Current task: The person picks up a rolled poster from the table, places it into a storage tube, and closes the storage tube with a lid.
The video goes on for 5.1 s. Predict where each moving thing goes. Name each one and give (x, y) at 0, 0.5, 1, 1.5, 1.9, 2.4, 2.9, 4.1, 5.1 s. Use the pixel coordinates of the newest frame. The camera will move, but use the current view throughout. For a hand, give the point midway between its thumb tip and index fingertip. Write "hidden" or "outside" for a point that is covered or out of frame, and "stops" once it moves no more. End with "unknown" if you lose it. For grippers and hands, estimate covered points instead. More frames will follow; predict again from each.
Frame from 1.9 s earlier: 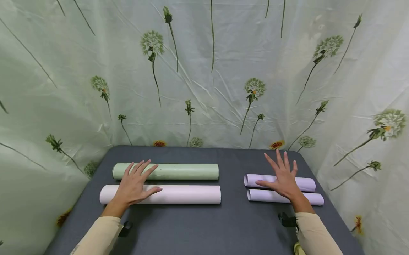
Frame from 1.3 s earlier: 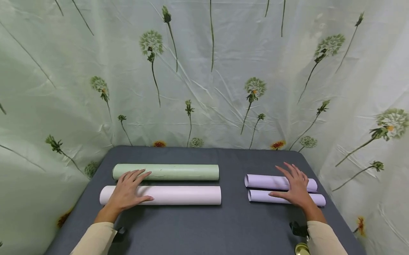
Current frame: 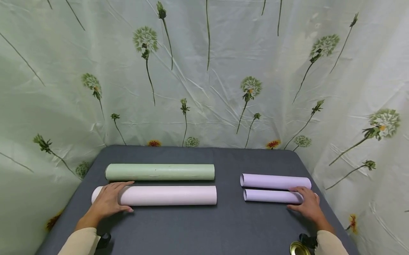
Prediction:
pale pink storage tube: (155, 196) (155, 196) (154, 196) (154, 196) (154, 195) (154, 195) (154, 195) (150, 192) (149, 185)
rolled lavender poster: (281, 197) (281, 197) (282, 199) (281, 200) (280, 200) (279, 198) (283, 192) (280, 183) (276, 176)
left hand: (130, 198) (132, 198) (132, 198) (131, 198) (132, 197) (132, 197) (132, 198) (127, 196) (124, 187)
right hand: (288, 201) (289, 201) (289, 202) (287, 203) (288, 203) (287, 201) (290, 196) (289, 185) (284, 179)

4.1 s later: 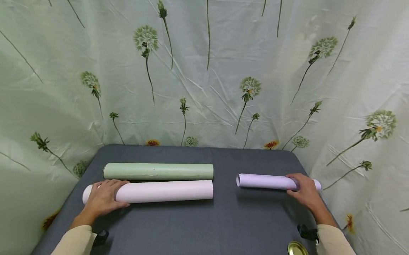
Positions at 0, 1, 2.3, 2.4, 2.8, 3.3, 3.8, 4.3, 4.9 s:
pale pink storage tube: (148, 192) (148, 184) (150, 179) (151, 178) (151, 179) (152, 179) (151, 177) stops
rolled lavender poster: (279, 183) (275, 176) (264, 177) (264, 177) (260, 175) (256, 175) (248, 175) (244, 175) (237, 174)
left hand: (126, 195) (122, 186) (124, 181) (125, 181) (125, 182) (126, 181) (126, 179) stops
right hand: (287, 185) (283, 178) (272, 178) (272, 179) (268, 177) (264, 177) (258, 177) (254, 175) (247, 176)

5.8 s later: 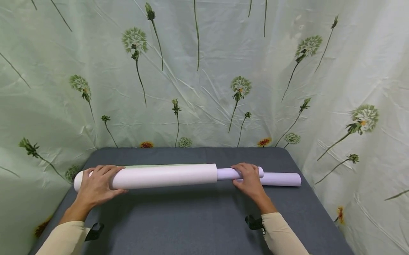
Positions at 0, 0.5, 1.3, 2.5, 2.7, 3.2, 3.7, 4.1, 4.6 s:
right hand: (231, 175) (226, 177) (218, 176) (225, 176) (233, 175) (245, 174) (244, 175) (243, 175) (239, 175)

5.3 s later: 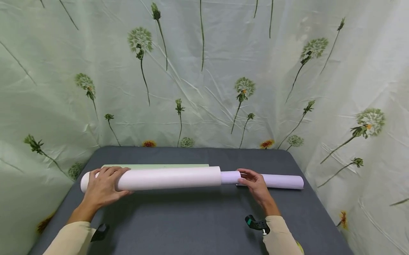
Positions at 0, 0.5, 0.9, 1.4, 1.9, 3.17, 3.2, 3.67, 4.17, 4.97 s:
right hand: (237, 177) (234, 177) (232, 178) (228, 179) (223, 179) (227, 179) (228, 180) (248, 197) (269, 217) (283, 248)

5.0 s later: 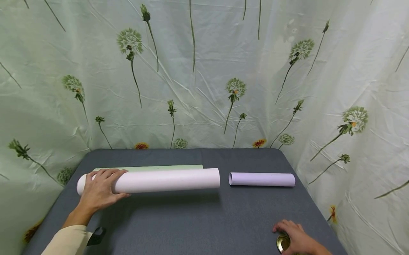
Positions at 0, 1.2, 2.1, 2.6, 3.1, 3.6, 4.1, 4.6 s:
round gold metal lid: (284, 244) (282, 238) (254, 208) (245, 197) (237, 188) (231, 183) (224, 180) (221, 178)
right hand: (276, 245) (277, 243) (249, 210) (241, 199) (234, 188) (228, 183) (224, 177) (220, 176)

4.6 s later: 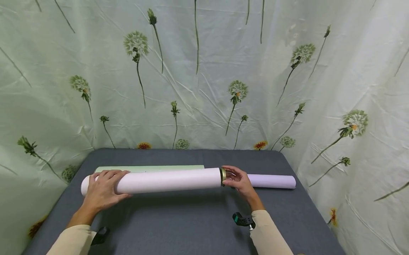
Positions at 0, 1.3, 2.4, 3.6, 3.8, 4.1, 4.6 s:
right hand: (222, 176) (218, 176) (220, 178) (219, 182) (219, 181) (219, 182) (219, 184)

